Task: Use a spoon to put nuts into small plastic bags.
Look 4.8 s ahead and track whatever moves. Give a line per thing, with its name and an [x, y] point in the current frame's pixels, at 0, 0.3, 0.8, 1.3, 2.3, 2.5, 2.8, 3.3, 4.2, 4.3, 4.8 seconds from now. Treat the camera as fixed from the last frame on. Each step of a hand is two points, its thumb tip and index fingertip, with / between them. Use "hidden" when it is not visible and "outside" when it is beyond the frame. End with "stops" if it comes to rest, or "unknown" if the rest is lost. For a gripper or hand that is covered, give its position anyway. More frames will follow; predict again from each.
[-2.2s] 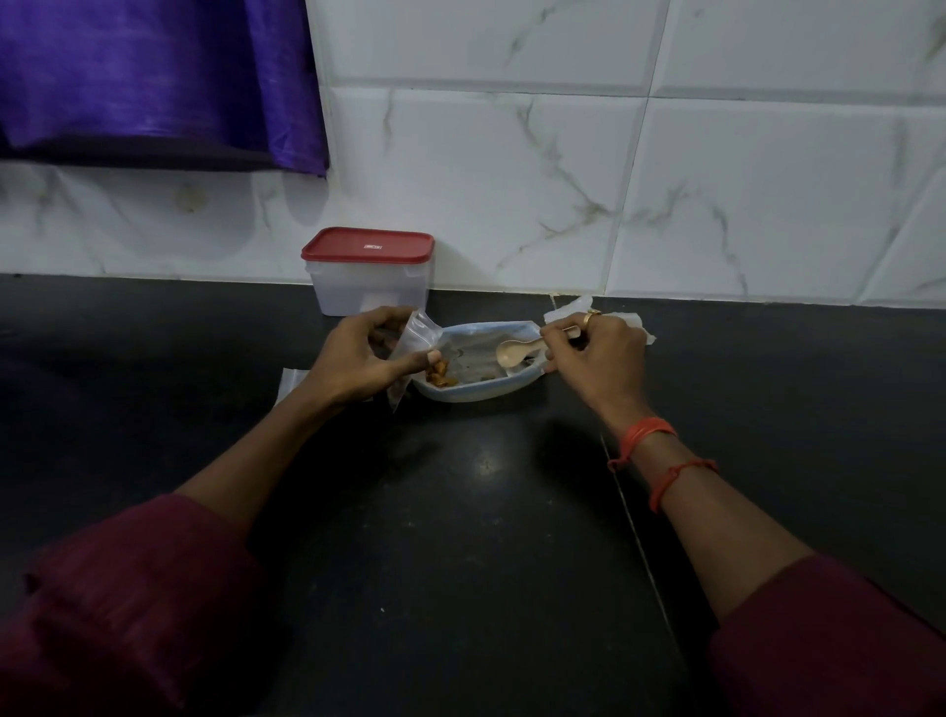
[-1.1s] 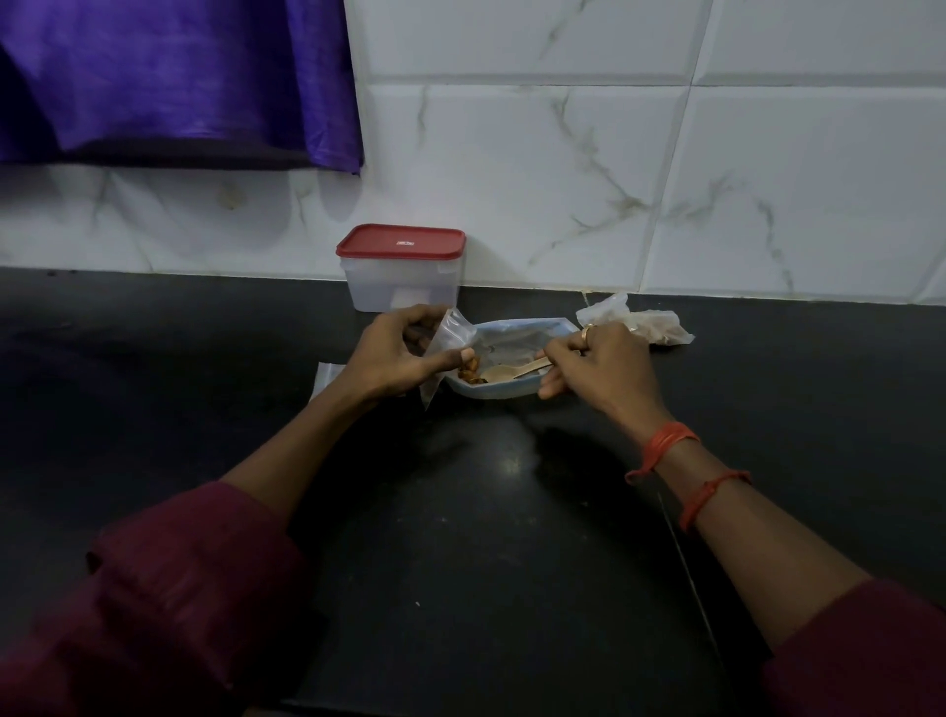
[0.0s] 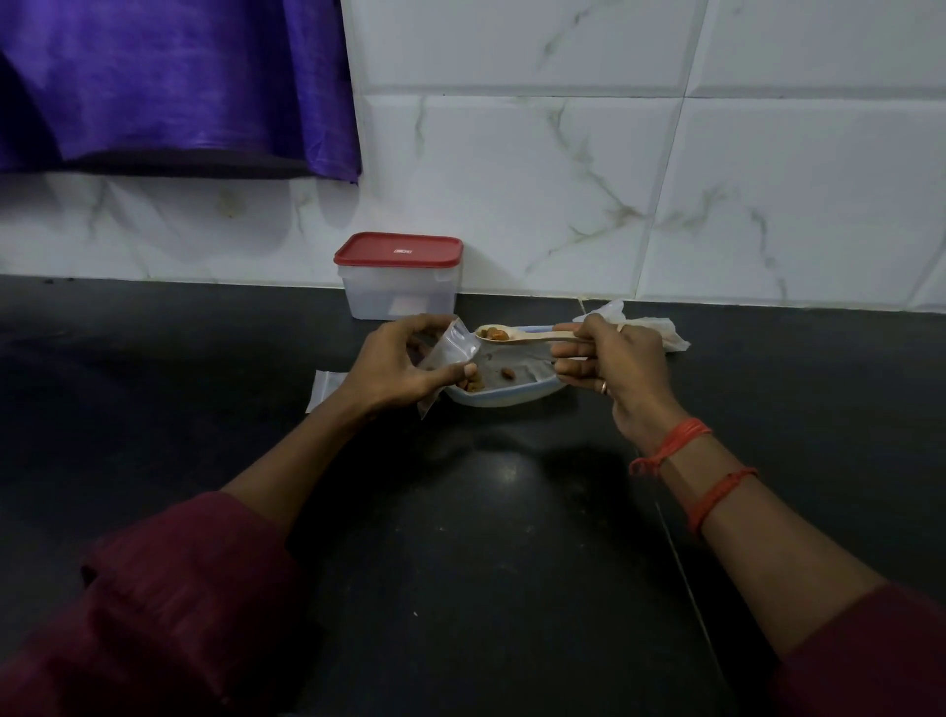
small wooden spoon: [529, 336] [503, 336] [515, 325] [543, 356] [500, 375] [504, 378] [503, 377] [517, 369] [493, 338] [495, 333] [511, 352]
left hand: [469, 366]/[455, 317] [468, 364]/[453, 312] [466, 359]/[452, 311] [455, 372]/[449, 317] [449, 370]/[449, 324] [448, 364]/[443, 320] [444, 364]/[443, 328] [442, 357]/[438, 319] [454, 366]/[451, 319] [453, 364]/[448, 321] [444, 352]/[438, 317]
right hand: [581, 330]/[558, 332] [530, 341]/[515, 321] [552, 323]/[541, 311] [563, 342]/[555, 339] [523, 365]/[511, 367] [529, 367]/[520, 368] [524, 373]/[514, 372] [551, 365]/[540, 366] [525, 336]/[507, 325] [533, 329]/[515, 320] [524, 355]/[510, 342]

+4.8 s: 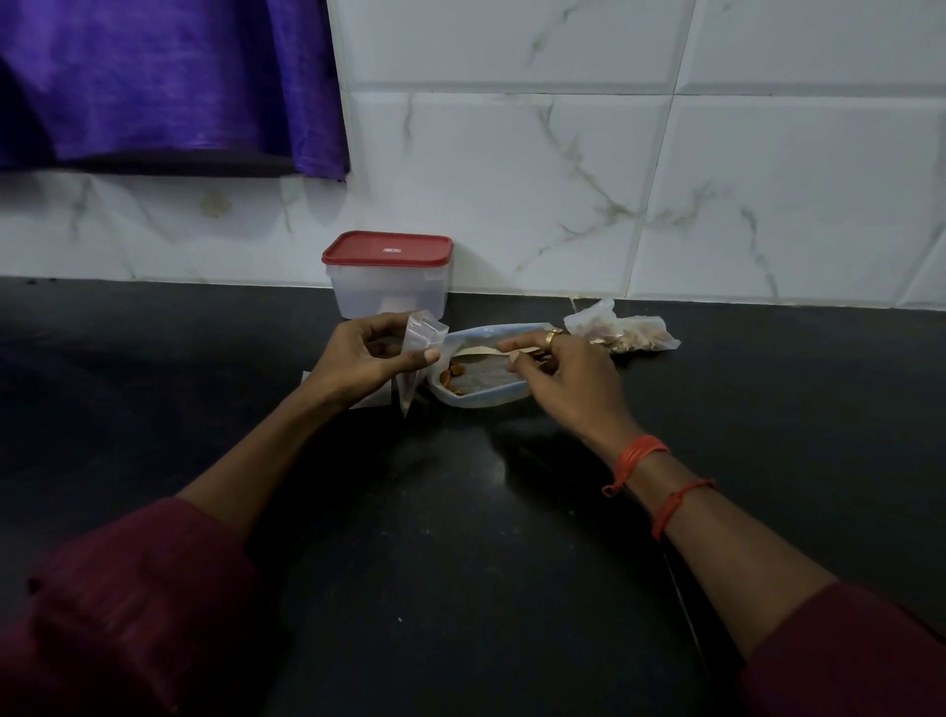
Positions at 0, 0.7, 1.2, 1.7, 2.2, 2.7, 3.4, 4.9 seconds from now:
small wooden spoon: [500, 352] [494, 361] [482, 369] [484, 361] [490, 349] [509, 349] [502, 372] [514, 321]
left hand: [432, 353]/[426, 316] [434, 358]/[430, 320] [438, 357]/[439, 328] [437, 359]/[437, 328] [439, 363]/[439, 326] [443, 367]/[442, 324] [443, 373]/[443, 329] [445, 362]/[439, 324]
right hand: [512, 355]/[499, 341] [511, 359]/[493, 350] [500, 372]/[471, 353] [496, 358]/[479, 349] [513, 348]/[503, 347] [534, 343]/[516, 336] [535, 352]/[508, 359] [561, 315]/[538, 306]

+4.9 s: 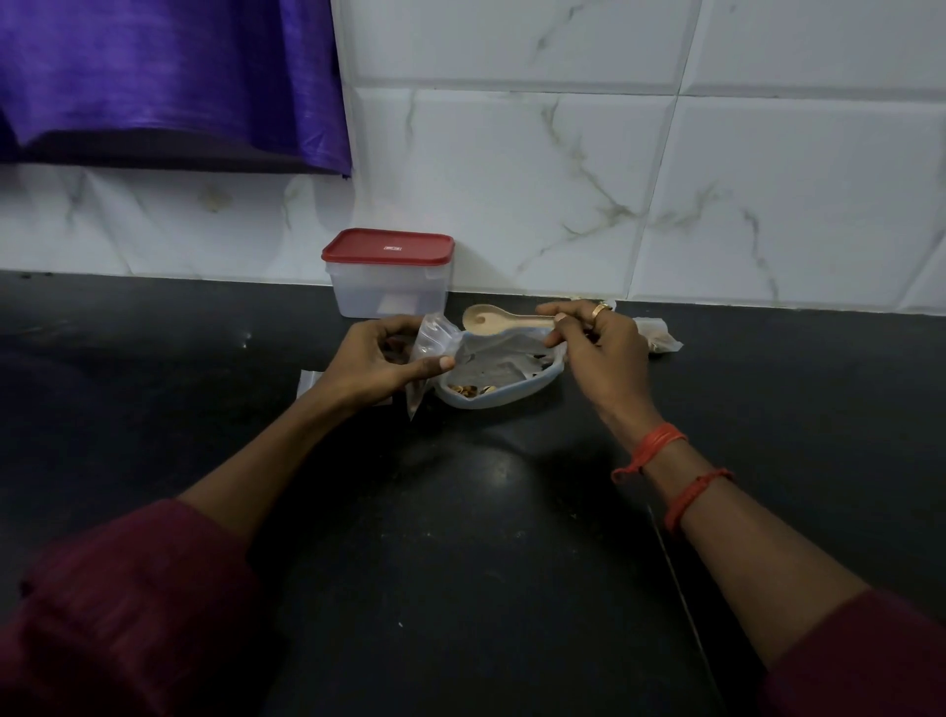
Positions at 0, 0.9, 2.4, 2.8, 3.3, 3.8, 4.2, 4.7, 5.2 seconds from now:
small wooden spoon: [517, 321] [520, 371] hidden hidden hidden hidden hidden hidden hidden
small clear zip bag with nuts: [430, 356] [430, 360] [463, 366] [496, 384] [504, 347] [492, 353] [490, 365] [493, 387] [498, 392]
left hand: [447, 362]/[441, 323] [449, 366]/[446, 327] [498, 376]/[471, 318] [470, 344]/[473, 337] [493, 389]/[492, 350] [484, 376]/[485, 362] [480, 355]/[477, 352] [480, 351]/[484, 337] [485, 351]/[488, 344]
right hand: [564, 315]/[541, 306] [557, 347]/[536, 352] [492, 345]/[492, 333] [508, 348]/[505, 323] [500, 366]/[507, 327] [505, 351]/[503, 338] [497, 359]/[498, 343] [496, 353]/[497, 340] [500, 353]/[505, 341]

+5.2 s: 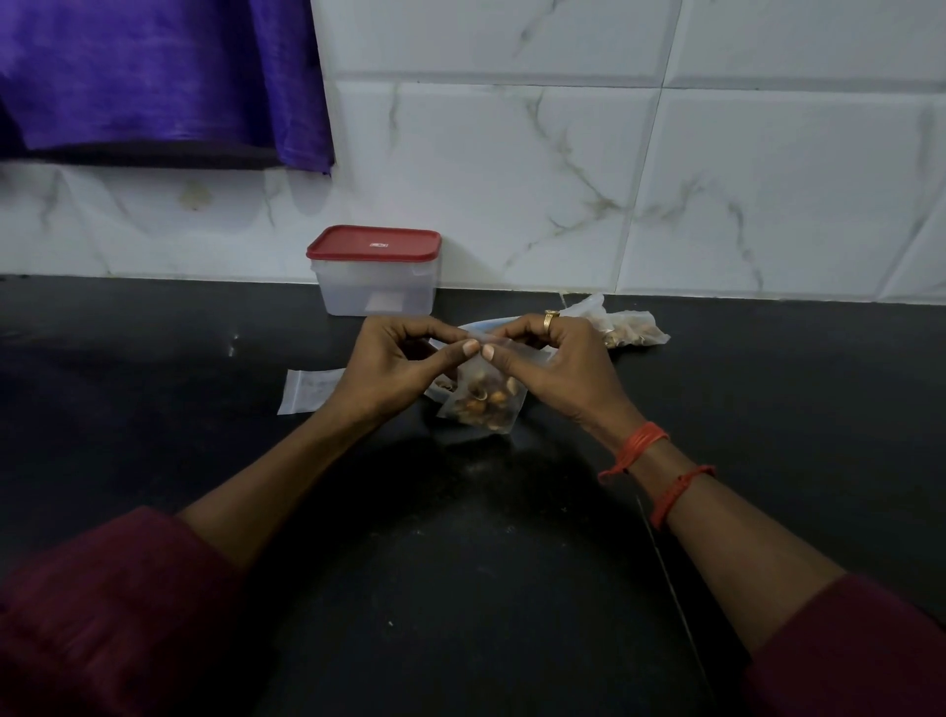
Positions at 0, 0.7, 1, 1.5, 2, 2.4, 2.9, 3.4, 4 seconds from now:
small clear zip bag with nuts: [486, 387] [479, 373] [469, 361] [473, 366] [483, 375] [474, 363] [486, 344] [585, 280] [569, 315]
left hand: [472, 347]/[475, 340] [463, 336]/[466, 332] [450, 321]/[452, 320] [460, 334]/[464, 326] [468, 335]/[472, 332] [448, 330]/[450, 329] [436, 309]/[453, 302] [430, 309]/[418, 266] [430, 310]/[413, 268]
right hand: [487, 348]/[492, 336] [487, 343]/[492, 333] [496, 344]/[502, 329] [489, 343]/[496, 323] [483, 333]/[486, 330] [514, 339]/[524, 342] [495, 360]/[507, 358] [590, 274]/[601, 276] [575, 297]/[592, 298]

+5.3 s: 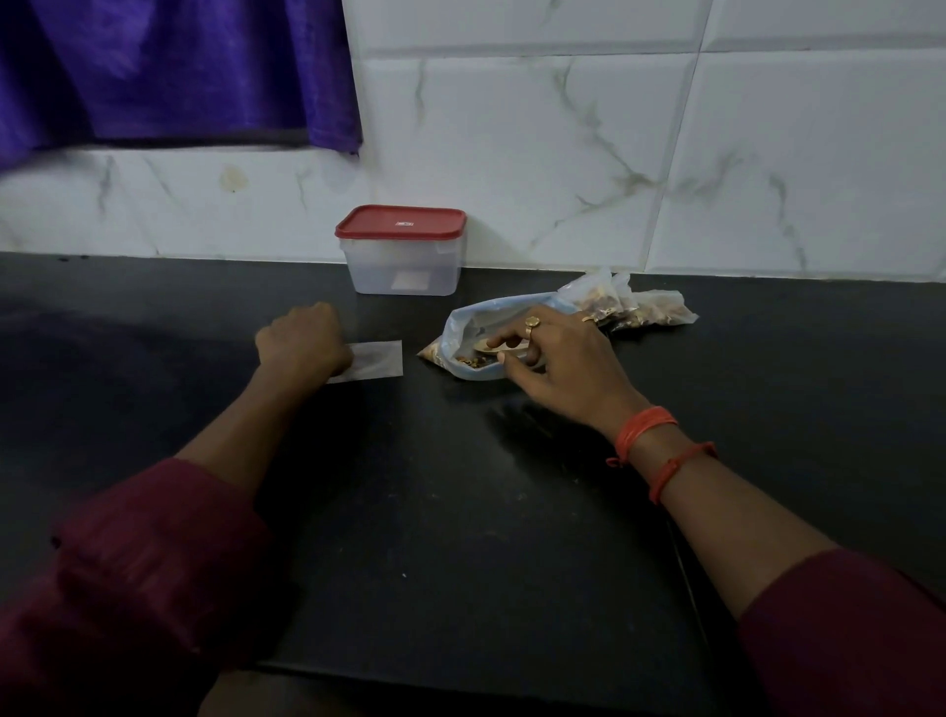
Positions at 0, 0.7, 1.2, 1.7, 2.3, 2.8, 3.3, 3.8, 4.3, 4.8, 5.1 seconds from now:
small clear zip bag: [362, 361] [421, 300] [475, 295] [496, 288] [494, 288] [480, 286] [505, 299] [495, 300] [492, 303] [507, 299] [508, 309]
left hand: [341, 353]/[331, 343] [393, 294]/[390, 286] [460, 279]/[458, 281] [485, 311]/[487, 308] [484, 309]/[484, 302] [484, 308]/[485, 310] [484, 317]/[477, 315] [506, 336]/[492, 334] [445, 297]/[460, 280] [460, 303]/[469, 289] [460, 303]/[474, 293]
right hand: [507, 355]/[495, 339] [489, 343]/[480, 319] [501, 310]/[501, 298] [500, 317]/[502, 300] [500, 321]/[504, 303] [487, 330]/[501, 306] [526, 316]/[533, 311] [509, 325]/[503, 312] [529, 322]/[511, 310] [546, 319]/[520, 294] [523, 327]/[521, 303]

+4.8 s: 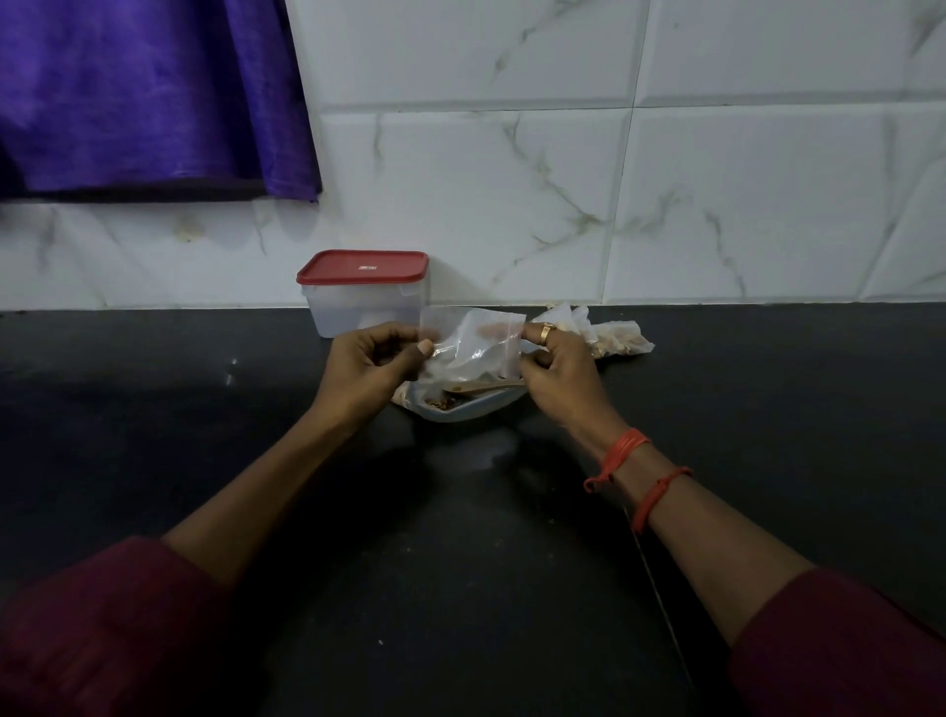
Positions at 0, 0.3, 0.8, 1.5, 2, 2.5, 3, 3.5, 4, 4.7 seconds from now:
small wooden spoon: [491, 384] hidden hidden hidden [492, 384] [496, 369] [482, 390] [478, 394] [508, 366] [467, 351]
small clear zip bag: [471, 344] [473, 354] [458, 367] [441, 378] [405, 349] [405, 365] [409, 379] stops
left hand: [426, 347]/[434, 334] [425, 347]/[439, 337] [474, 413]/[459, 314] [467, 407]/[459, 344] [433, 357]/[410, 311] [430, 365]/[413, 320] [435, 367]/[428, 339] [434, 365]/[427, 335] [436, 386]/[423, 336] [438, 381]/[424, 331]
right hand: [511, 358]/[485, 335] [489, 367]/[487, 344] [488, 382]/[485, 342] [478, 366]/[456, 356] [504, 375]/[526, 374] [514, 360]/[507, 349] [495, 376]/[487, 373] [494, 375]/[490, 389] [540, 351]/[534, 369] [477, 356]/[468, 336]

